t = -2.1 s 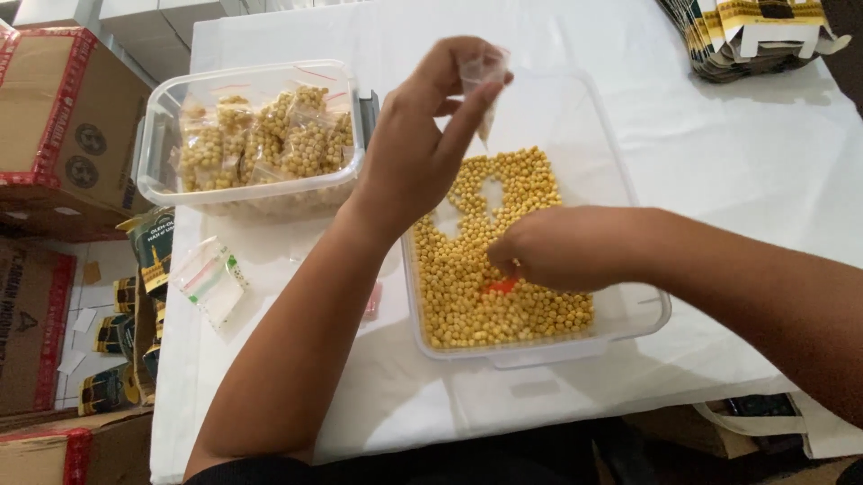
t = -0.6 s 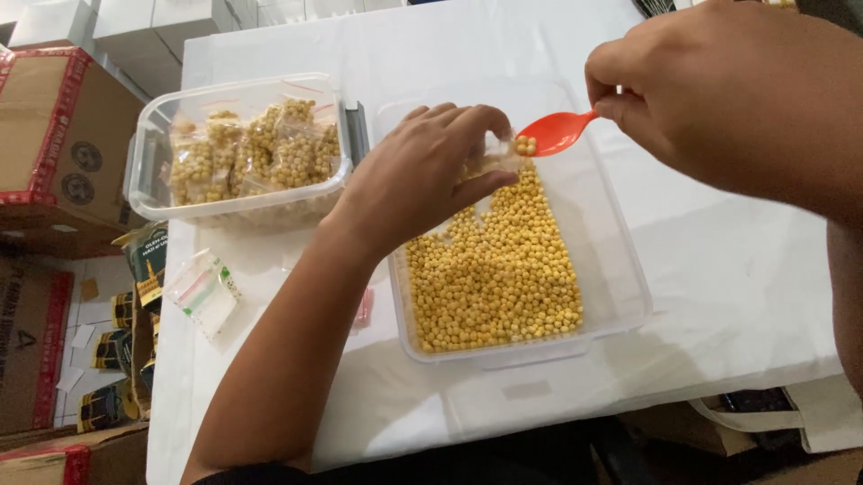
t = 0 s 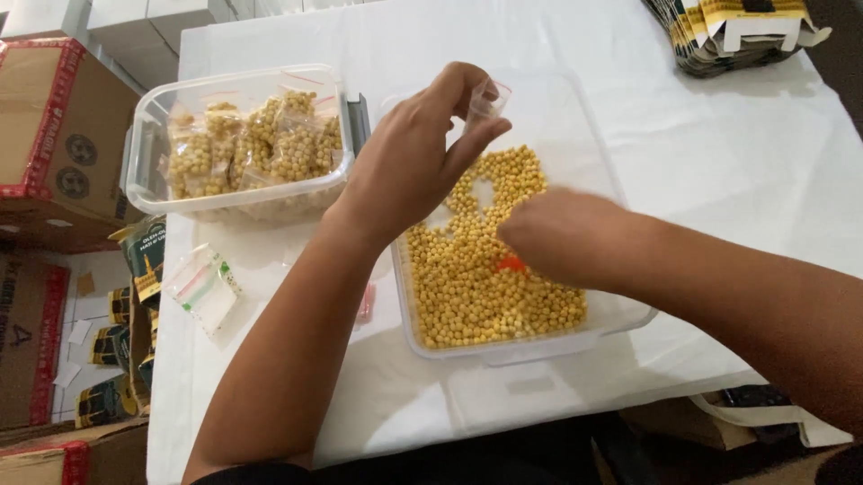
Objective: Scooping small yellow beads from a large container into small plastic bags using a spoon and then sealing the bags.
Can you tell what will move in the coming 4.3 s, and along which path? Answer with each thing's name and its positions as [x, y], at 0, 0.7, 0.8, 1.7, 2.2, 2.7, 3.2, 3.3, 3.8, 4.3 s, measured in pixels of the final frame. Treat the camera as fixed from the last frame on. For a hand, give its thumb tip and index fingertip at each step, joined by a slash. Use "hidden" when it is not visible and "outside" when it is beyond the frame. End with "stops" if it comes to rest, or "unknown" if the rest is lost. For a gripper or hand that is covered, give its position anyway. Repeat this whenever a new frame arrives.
orange plastic spoon: [515, 263] [538, 206] [564, 183] [593, 123] [592, 118] [584, 114] [505, 274] [501, 275] [505, 254] [505, 254]
small clear zip bag: [485, 108] [482, 111] [486, 115] [490, 156] [493, 155] [489, 161] [470, 134] [472, 132] [464, 140] [476, 133]
left hand: [507, 122]/[484, 100] [514, 129]/[484, 101] [518, 135]/[488, 106] [527, 174]/[507, 132] [528, 173]/[508, 132] [525, 162]/[504, 134] [516, 134]/[463, 113] [517, 141]/[461, 112] [484, 93]/[472, 97] [481, 90]/[471, 114]
right hand: [520, 260]/[541, 253] [555, 198]/[577, 209] [581, 179]/[591, 191] [613, 108]/[630, 123] [610, 106]/[631, 115] [609, 101]/[627, 111] [522, 255]/[541, 271] [510, 262]/[528, 269] [484, 103]/[496, 120] [496, 90]/[500, 103]

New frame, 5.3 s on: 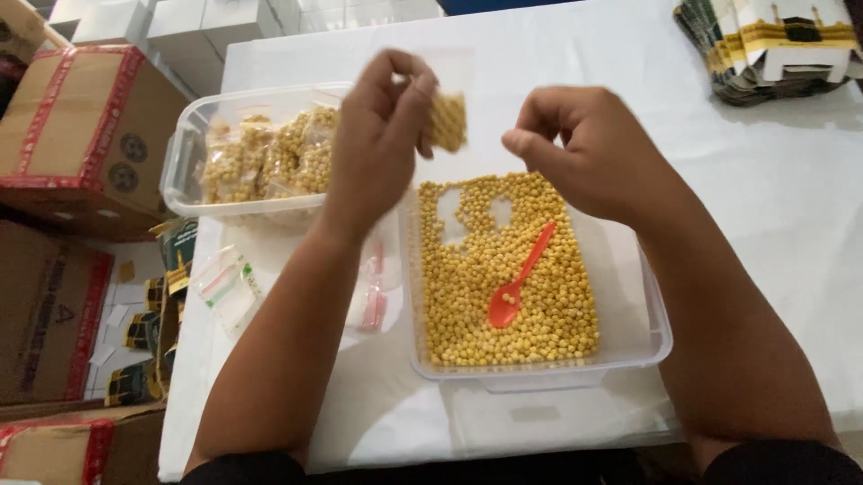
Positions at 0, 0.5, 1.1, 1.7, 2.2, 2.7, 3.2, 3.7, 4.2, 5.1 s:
small clear zip bag: [446, 108] [268, 141] stops
small clear zip bag: hidden hidden [341, 286] [389, 222] [508, 154] [511, 136] [511, 143] [521, 154] [524, 141] [504, 145]
left hand: [424, 84]/[428, 91] [236, 121]/[162, 70] [324, 323]/[316, 329] [386, 219]/[387, 209] [513, 119]/[516, 126] [531, 146]/[489, 168] [510, 135]/[490, 156] [519, 152]/[499, 159] [537, 158]/[529, 110] [523, 169]/[515, 124]
right hand: [510, 136]/[530, 155] [492, 160]/[521, 174] [497, 168]/[524, 179] [502, 217]/[497, 186] [530, 136]/[528, 149] [508, 141]/[523, 153] [518, 142]/[522, 153] [528, 152]/[536, 158] [527, 125]/[545, 148] [540, 154]/[546, 164]

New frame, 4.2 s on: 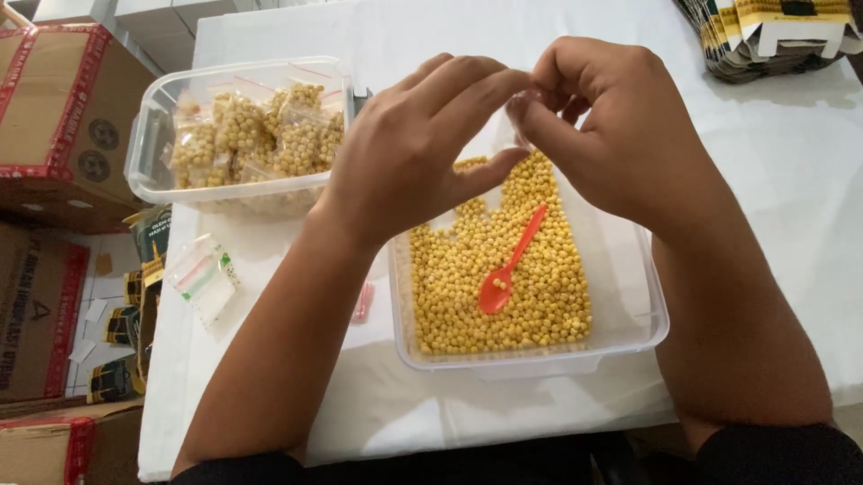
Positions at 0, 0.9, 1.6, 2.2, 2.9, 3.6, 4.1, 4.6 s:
orange plastic spoon: [511, 264] [511, 264] [492, 261] [505, 263] [570, 186] [616, 112] [566, 172] [515, 276]
small clear zip bag: [515, 119] [493, 124] [492, 140] [492, 131] [493, 139] [504, 154] [492, 112] [476, 94]
left hand: [529, 137]/[520, 83] [514, 150]/[505, 100] [515, 177]/[493, 127] [511, 170]/[497, 108] [510, 164]/[498, 121] [531, 183]/[514, 134] [521, 132]/[490, 90] [508, 112]/[473, 70]
right hand: [518, 101]/[537, 126] [532, 132]/[539, 144] [530, 240]/[539, 255] [512, 258]/[548, 262] [581, 184]/[602, 194] [643, 96]/[673, 117] [598, 161]/[593, 176] [525, 270]/[550, 281]

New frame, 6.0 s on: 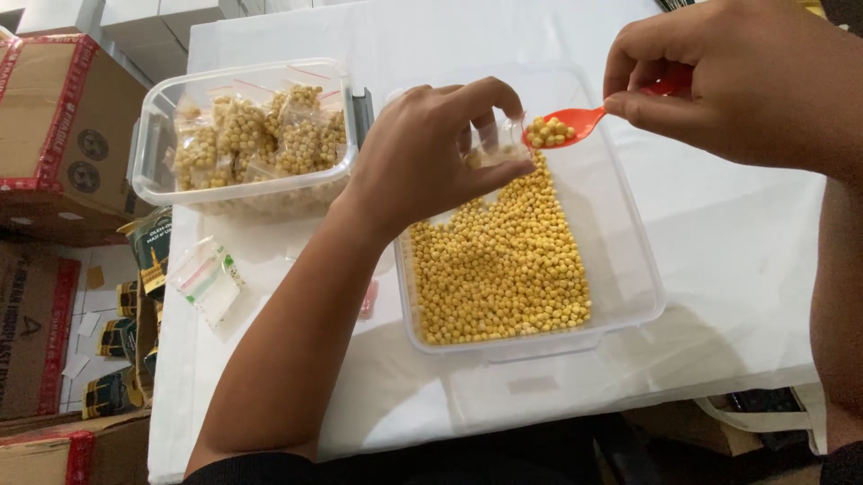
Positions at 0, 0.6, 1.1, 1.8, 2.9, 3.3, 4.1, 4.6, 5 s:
orange plastic spoon: [603, 110] [601, 114] [594, 128] [525, 248] [592, 112] [585, 106] [514, 252] [610, 129] [599, 116]
small clear zip bag: [499, 143] [500, 151] [491, 108] [482, 103] [494, 152] [493, 153] [469, 99] [488, 144] [490, 149]
left hand: [532, 170]/[508, 124] [528, 177]/[513, 126] [516, 123]/[495, 87] [509, 122]/[493, 89] [518, 171]/[505, 143] [520, 169]/[508, 136] [491, 93]/[482, 71] [517, 169]/[505, 123] [523, 178]/[507, 126]
right hand: [616, 105]/[624, 108] [611, 102]/[625, 107] [620, 123]/[611, 134] [533, 240]/[551, 256] [621, 96]/[623, 121] [609, 92]/[651, 112] [521, 252]/[542, 258] [627, 131]/[624, 132] [619, 119]/[614, 121]

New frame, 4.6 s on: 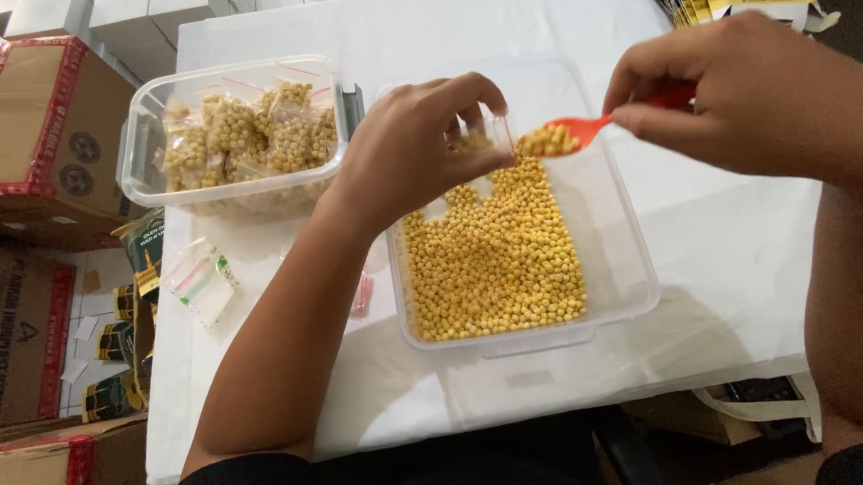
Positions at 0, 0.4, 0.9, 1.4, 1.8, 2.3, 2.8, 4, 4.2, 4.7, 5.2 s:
orange plastic spoon: [604, 121] [593, 109] [596, 104] [606, 108] [507, 246] [503, 236] stops
small clear zip bag: [481, 139] [484, 144] [485, 146] [482, 135] [476, 133] [462, 117] [489, 108] [461, 80] [400, 28] [294, 111] [294, 111]
small clear zip bag: hidden hidden hidden hidden hidden hidden hidden hidden [323, 238] [323, 238] [320, 258]
left hand: [512, 164]/[498, 118] [518, 173]/[500, 120] [518, 174]/[500, 122] [512, 156]/[489, 114] [515, 164]/[469, 115] [512, 136]/[460, 93] [474, 82]/[465, 93] [461, 96]/[431, 48] [396, 54]/outside [281, 60]/[253, 27] [310, 252]/[314, 257]
right hand: [622, 123]/[618, 124] [613, 111]/[608, 114] [617, 99]/[617, 102] [616, 111]/[618, 110] [505, 233]/[522, 221] [489, 109]/[491, 114] [507, 77]/[509, 85] [496, 61]/[500, 68] [479, 70]/[485, 75] [467, 94]/[486, 102] [472, 99]/[488, 102]

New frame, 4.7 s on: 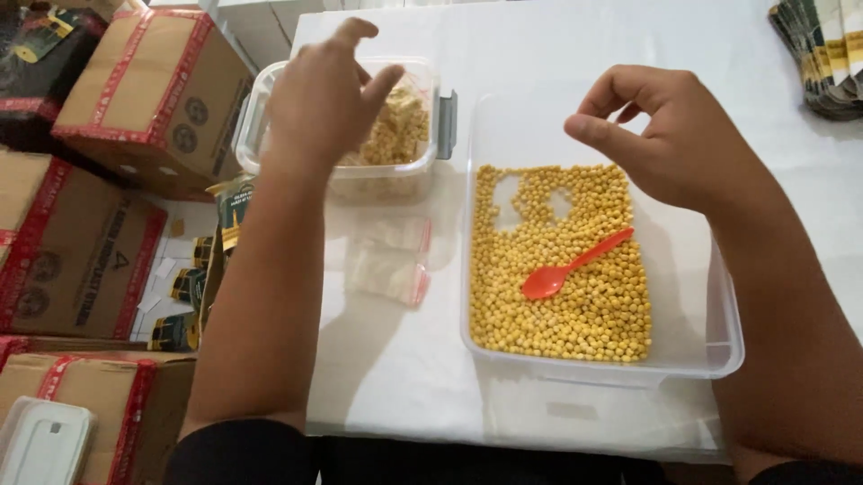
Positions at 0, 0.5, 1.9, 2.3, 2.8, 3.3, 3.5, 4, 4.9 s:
small clear zip bag: [396, 234] [395, 253] [598, 109] [590, 126] [585, 131] [593, 140] [594, 114] [596, 109] [595, 129]
left hand: [397, 67]/[378, 35] [388, 246]/[390, 251] [596, 84]/[608, 86] [635, 138]/[563, 140] [597, 134]/[568, 151] [579, 140]/[563, 145] [597, 150]/[609, 83] [611, 128]/[613, 73] [595, 143]/[599, 114]
right hand: [571, 122]/[588, 132] [572, 126]/[588, 131] [622, 114]/[617, 123] [587, 139]/[607, 147] [573, 154]/[591, 158] [601, 141]/[610, 142] [603, 123]/[622, 98] [602, 106]/[617, 107] [582, 122]/[629, 137]

